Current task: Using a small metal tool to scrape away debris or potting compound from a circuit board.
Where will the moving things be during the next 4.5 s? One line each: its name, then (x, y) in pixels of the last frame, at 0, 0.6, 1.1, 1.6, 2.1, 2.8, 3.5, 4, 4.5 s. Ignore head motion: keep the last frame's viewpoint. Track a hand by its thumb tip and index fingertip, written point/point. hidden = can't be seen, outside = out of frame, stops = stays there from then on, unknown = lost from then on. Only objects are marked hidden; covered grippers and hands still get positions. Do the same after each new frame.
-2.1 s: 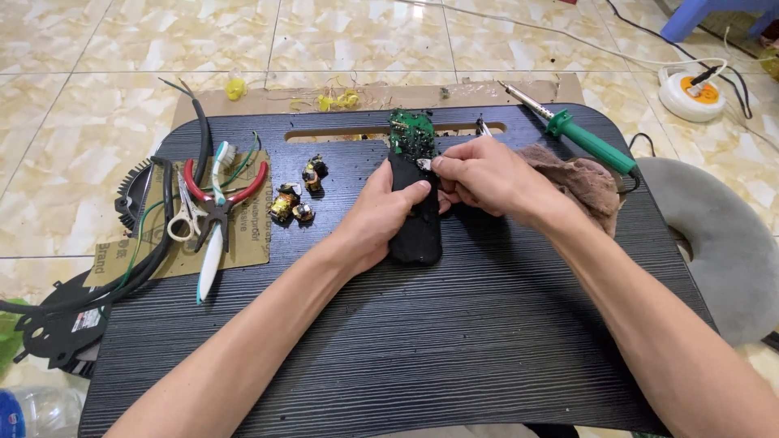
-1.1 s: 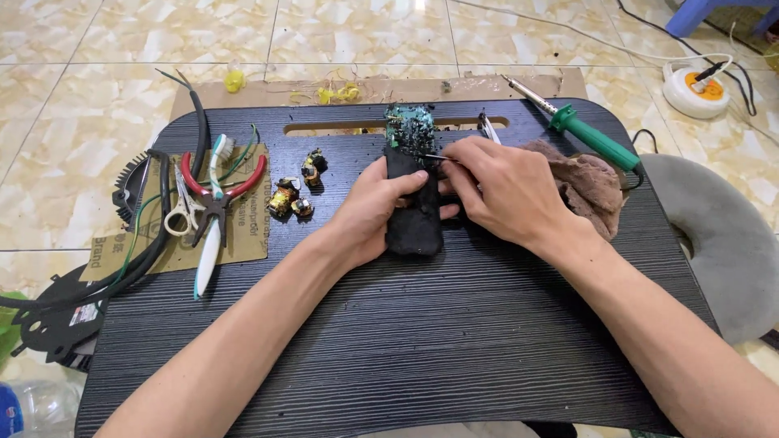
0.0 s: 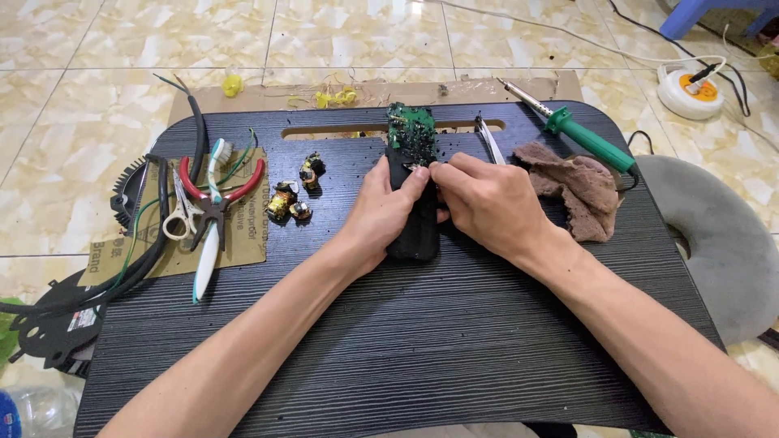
small metal scraping tool: (427, 170) (436, 170) (433, 165) (443, 175) hidden hidden (441, 173) (446, 172) (445, 164)
left hand: (440, 167)/(435, 171) (419, 157)/(421, 174) (430, 151)/(434, 166) (431, 159)/(439, 177) (417, 153)/(427, 172) (408, 155)/(421, 179) (418, 145)/(425, 177) (423, 143)/(425, 178) (437, 152)/(437, 178)
right hand: (447, 175)/(435, 186) (439, 172)/(432, 181) (442, 168)/(429, 169) (442, 176)/(430, 181) (440, 175)/(431, 184) (441, 180)/(428, 186) (439, 170)/(427, 173) (439, 171)/(426, 170) (441, 167)/(434, 163)

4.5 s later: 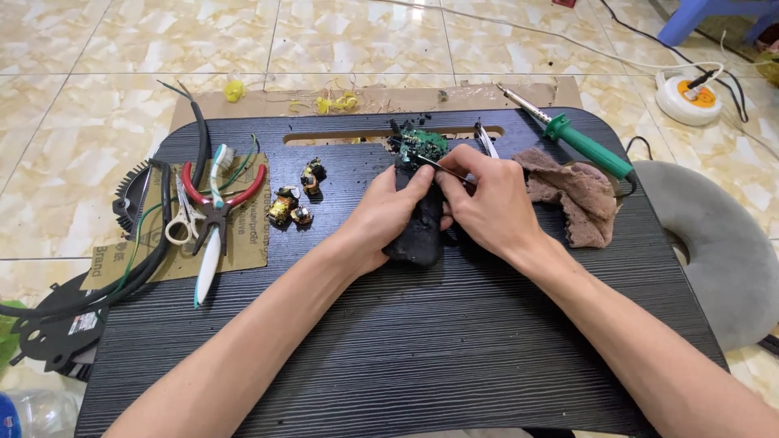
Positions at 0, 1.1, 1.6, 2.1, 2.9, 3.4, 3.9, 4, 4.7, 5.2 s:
small metal scraping tool: (446, 170) hidden (438, 164) (444, 170) (439, 169) (435, 168) (432, 167) (431, 166) (427, 165) (445, 162)
left hand: (438, 159)/(438, 185) (431, 167)/(436, 193) (434, 162)/(449, 187) (435, 157)/(446, 172) (424, 170)/(426, 192) (428, 161)/(442, 183) (431, 168)/(435, 200) (441, 166)/(448, 199) (440, 165)/(451, 192) (438, 169)/(437, 170)

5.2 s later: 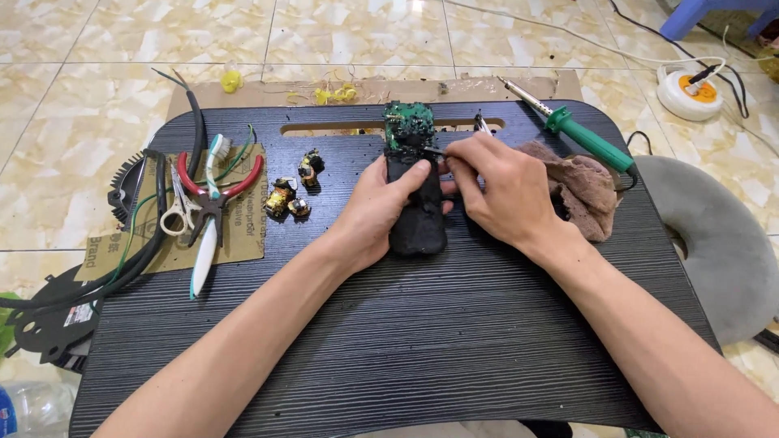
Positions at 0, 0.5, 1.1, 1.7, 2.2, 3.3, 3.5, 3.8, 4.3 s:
left hand: (436, 159)/(435, 161) (428, 170)/(431, 167) (415, 160)/(419, 155) (418, 168)/(413, 157) (422, 169)/(415, 164) (427, 156)/(418, 168) (428, 156)/(419, 167) (430, 153)/(422, 160) (423, 156)/(418, 147)
right hand: (450, 158)/(442, 155) (443, 151)/(438, 149) (452, 153)/(446, 153) (454, 158)/(448, 171) (461, 161)/(452, 170) (441, 163)/(443, 169) (438, 161)/(441, 164) (444, 150)/(448, 162) (442, 145)/(439, 161)

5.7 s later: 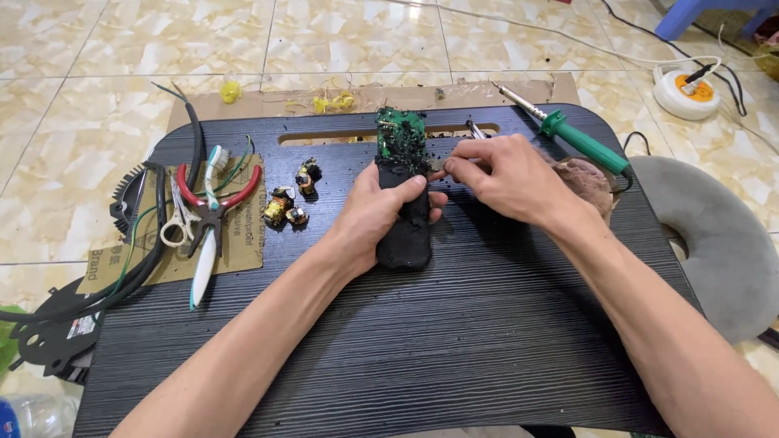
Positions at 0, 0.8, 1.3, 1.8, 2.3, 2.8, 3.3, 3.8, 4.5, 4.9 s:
green circuit board with black potting compound: (403, 189) (397, 184) (398, 185) (396, 178) (393, 169) stops
small metal scraping tool: (443, 165) (434, 157) (436, 154) (440, 150) (445, 166) (437, 186) (434, 174) (434, 162) stops
left hand: (423, 181)/(420, 172) (417, 172)/(411, 161) (418, 178)/(414, 165) (397, 163)/(400, 144) (383, 148)/(396, 138) (382, 143)/(424, 143) (368, 136)/(420, 139) (362, 134)/(410, 133) (359, 140)/(416, 152) (361, 132)/(411, 150)
right hand: (448, 164)/(452, 183) (445, 160)/(442, 170) (442, 160)/(439, 165) (447, 155)/(443, 158) (454, 164)/(448, 177) (426, 194)/(442, 206) (437, 170)/(455, 191) (437, 154)/(455, 187) stops

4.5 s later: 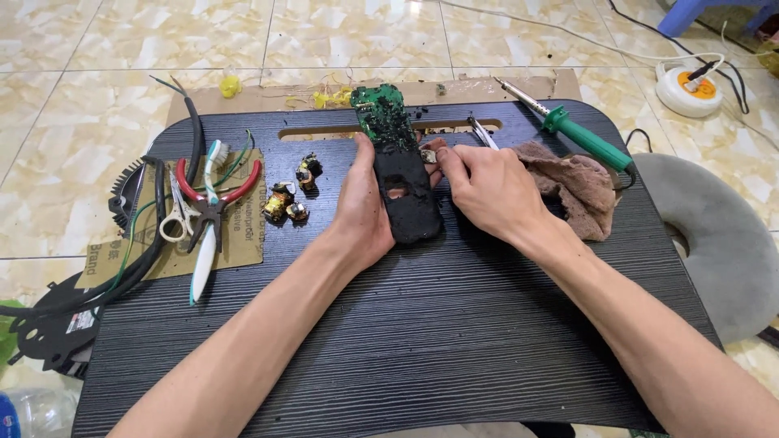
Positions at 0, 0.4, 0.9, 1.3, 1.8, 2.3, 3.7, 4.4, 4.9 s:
right hand: (440, 147)/(459, 184) (436, 148)/(459, 187) (439, 160)/(469, 192) (435, 161)/(464, 196) (433, 164)/(465, 197) (428, 155)/(461, 192) (435, 157)/(453, 176) (437, 164)/(452, 188) (436, 172)/(448, 197)

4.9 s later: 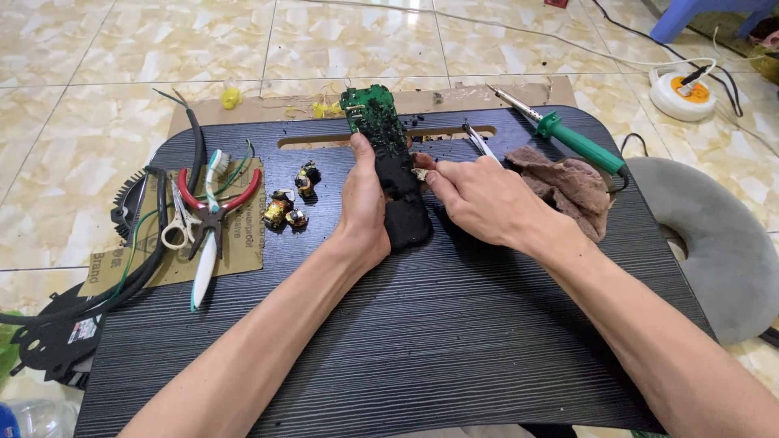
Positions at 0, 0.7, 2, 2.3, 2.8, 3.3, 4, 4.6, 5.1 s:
green circuit board with black potting compound: (389, 167) (390, 166) (345, 173) (361, 173) (387, 171) (396, 175) stops
small metal scraping tool: (425, 175) (421, 174) (424, 138) (437, 135) (428, 158) (429, 168) (425, 178) stops
left hand: (355, 136)/(416, 146) (363, 134)/(414, 145) (332, 146)/(362, 158) (346, 153)/(354, 150) (359, 142)/(404, 147) (426, 173)/(413, 159) (420, 164)/(414, 175) stops
right hand: (431, 176)/(444, 201) (426, 174)/(457, 198) (422, 121)/(415, 148) (434, 114)/(419, 140) (429, 161)/(426, 162) (435, 172)/(433, 170) (431, 177)/(442, 186) (438, 181)/(437, 184) (437, 183)/(426, 172)

